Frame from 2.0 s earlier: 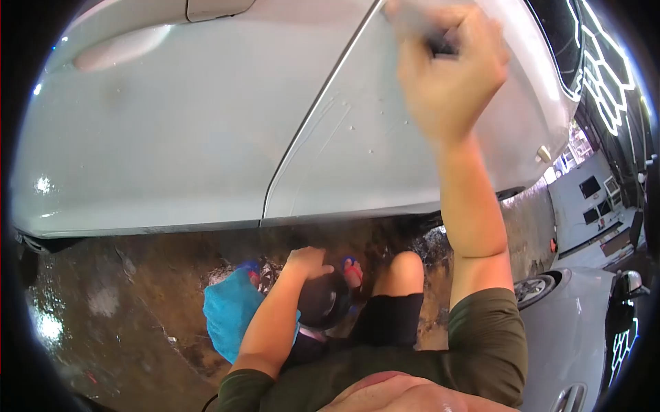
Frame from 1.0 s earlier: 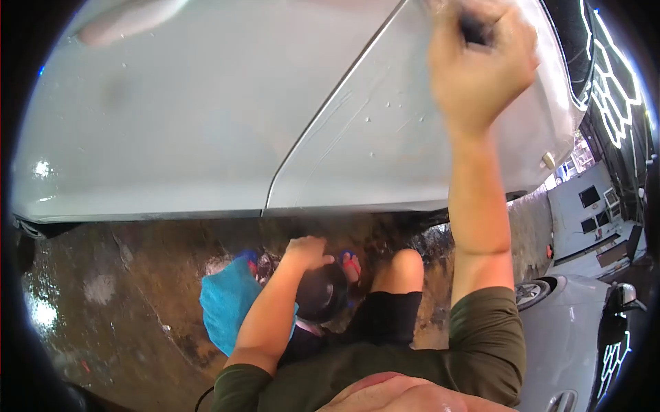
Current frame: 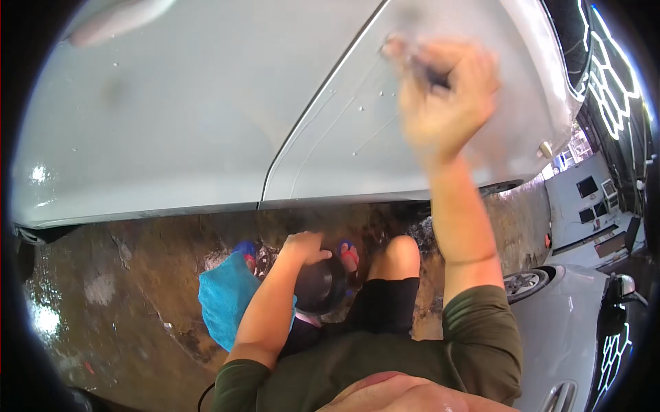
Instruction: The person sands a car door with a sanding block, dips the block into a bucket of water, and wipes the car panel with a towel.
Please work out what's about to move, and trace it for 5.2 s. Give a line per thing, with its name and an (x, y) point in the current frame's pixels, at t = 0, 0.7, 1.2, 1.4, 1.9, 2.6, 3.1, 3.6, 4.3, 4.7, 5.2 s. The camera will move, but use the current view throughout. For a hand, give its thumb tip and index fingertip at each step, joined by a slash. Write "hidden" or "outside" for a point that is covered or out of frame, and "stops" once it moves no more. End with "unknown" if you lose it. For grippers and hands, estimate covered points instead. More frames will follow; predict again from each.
dark grey sanding block: (423, 68) (422, 108) (456, 68) (482, 62) (477, 124) (481, 62) (476, 5) (500, 92) (506, 52) (497, 56) (439, 136)
left hand: (329, 255)/(319, 238) (326, 248)/(316, 232) (322, 252)/(311, 236) (326, 252)/(314, 236) (331, 251)/(319, 233) (313, 248)/(299, 235) (318, 251)/(305, 235) (326, 251)/(315, 235) (324, 253)/(311, 237) (321, 251)/(309, 234) (325, 248)/(314, 230)
right hand: (401, 45)/(422, 54) (404, 74)/(433, 81) (433, 46)/(456, 56) (449, 42)/(474, 51) (463, 102)/(477, 114) outside (487, 13)/(502, 17) (479, 70)/(501, 80) (482, 41)/(497, 46) (474, 41)/(492, 45) (428, 116)/(440, 121)

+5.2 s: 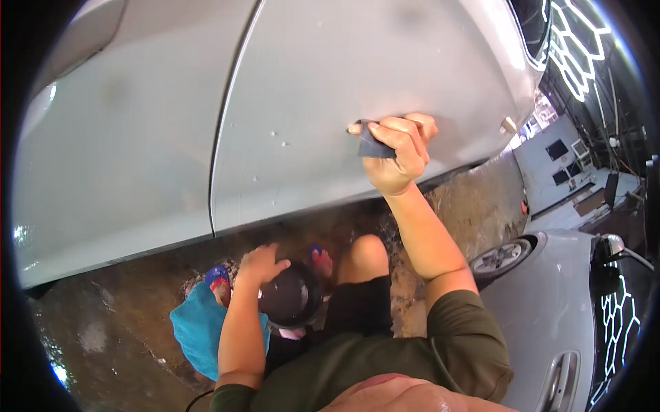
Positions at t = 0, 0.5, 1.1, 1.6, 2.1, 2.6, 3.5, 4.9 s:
dark grey sanding block: (374, 142) (408, 18) (329, 116) (310, 251) (291, 286) (274, 292) (282, 304) (282, 290)
blue microfiber towel: (199, 327) (199, 327) (199, 327) (199, 327) (215, 301) (485, 120) outside (224, 329)
left hand: (288, 265)/(275, 248) (284, 269)/(271, 254) (285, 262)/(272, 247) (221, 273)/(198, 264) (192, 362)/(178, 288) (478, 155)/(480, 121) (173, 332)/(126, 334) (263, 339)/(253, 328)
right hand: (360, 121)/(373, 126) (367, 13)/(389, 19) (323, 81)/(342, 83) (307, 249)/(313, 246) (297, 290)/(292, 280) (279, 292)/(273, 287) (278, 303)/(269, 299) (283, 285)/(275, 284)

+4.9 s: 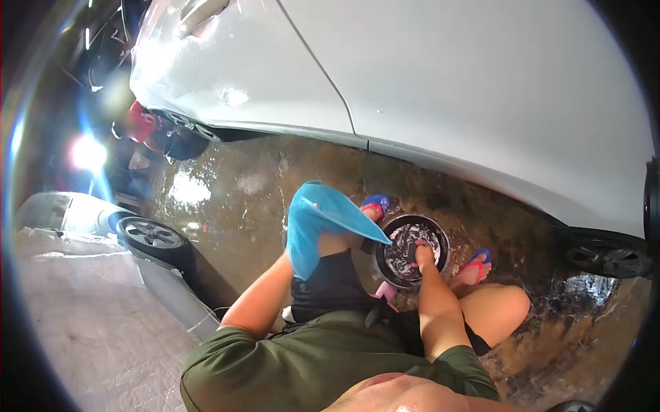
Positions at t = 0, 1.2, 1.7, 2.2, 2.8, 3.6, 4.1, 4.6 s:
blue microfiber towel: (322, 218) (349, 137) (470, 171) (227, 187) (303, 219) (310, 211) stops
left hand: (336, 246)/(341, 235) (371, 122)/(351, 111) (421, 151)/(464, 125) (271, 225)/(263, 168) (314, 186)/(312, 190) (298, 178)/(306, 189) (277, 100)/(252, 93) (378, 42)/outside
right hand: (419, 246)/(414, 241) (421, 259)/(418, 254) (410, 240)/(409, 234) (413, 240)/(413, 241) (418, 257)/(415, 249) (405, 251)/(406, 250) (393, 242)/(394, 244) (396, 236)/(396, 236)

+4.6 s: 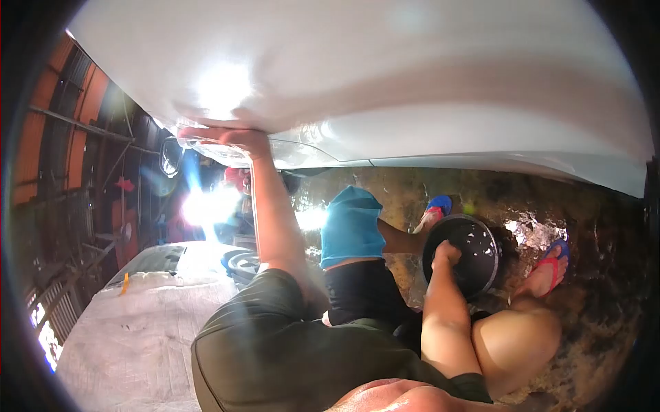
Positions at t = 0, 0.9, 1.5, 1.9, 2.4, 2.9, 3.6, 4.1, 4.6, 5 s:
dark grey sanding block: hidden (449, 238) (450, 238) (454, 241) (449, 240) (443, 238) (211, 156) (213, 150) (215, 147) (222, 145)
left hand: (225, 133)/(184, 126) (401, 219)/(392, 197) (354, 203)/(344, 203) (324, 200)/(345, 216) (332, 211)/(358, 219) (318, 199)/(322, 202) (386, 226)/(391, 212) (383, 229)/(390, 212) stops
right hand: (447, 243)/(451, 242) (449, 239)/(452, 243) (444, 239)/(443, 238) (448, 241)/(444, 241) (477, 252)/(476, 256) (437, 238)/(449, 232) (212, 150)/(207, 157) (218, 143)/(210, 148) (229, 142)/(220, 145) (233, 140)/(223, 144)

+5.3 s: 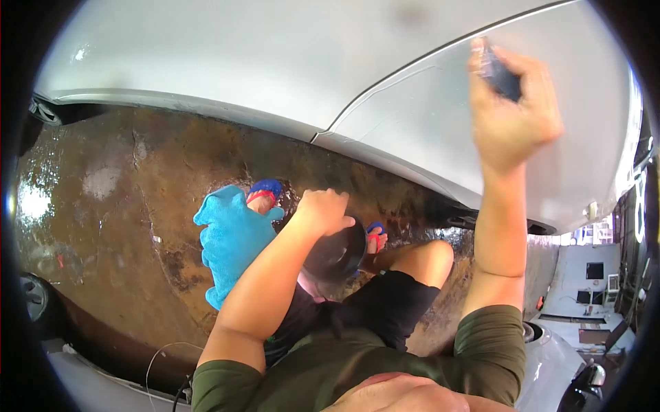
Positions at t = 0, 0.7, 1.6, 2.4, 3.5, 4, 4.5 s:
dark grey sanding block: (498, 74) (511, 71) (423, 95) (431, 87) (439, 90) (440, 92) (450, 111)
right hand: (482, 65)/(496, 56) (476, 67)/(489, 51) (442, 85)/(442, 71) (443, 86)/(446, 71) (453, 80)/(455, 76) (456, 87)/(456, 79) (454, 102)/(459, 103)

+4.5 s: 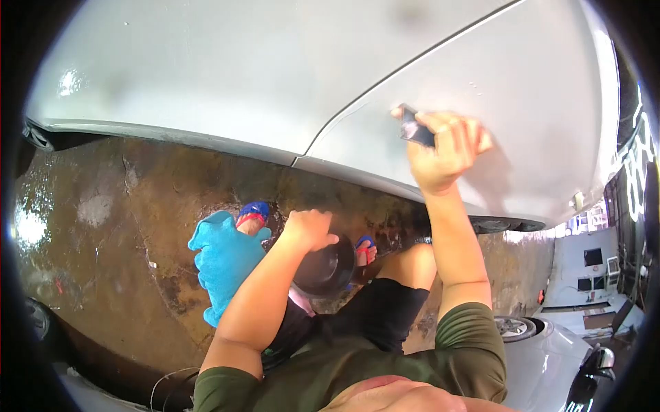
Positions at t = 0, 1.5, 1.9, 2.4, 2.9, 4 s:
dark grey sanding block: (415, 128) (458, 110) (456, 102) (432, 111) (428, 102) (352, 217)
left hand: (335, 238)/(323, 218) (340, 238)/(329, 216) (343, 237)/(330, 218) (340, 236)/(327, 217) (343, 236)/(330, 215) (322, 219)/(307, 199)
right hand: (419, 118)/(421, 119) (448, 95)/(460, 93) (433, 101)/(434, 97) (417, 104)/(422, 101) (411, 105)/(414, 92) (347, 216)/(355, 218)

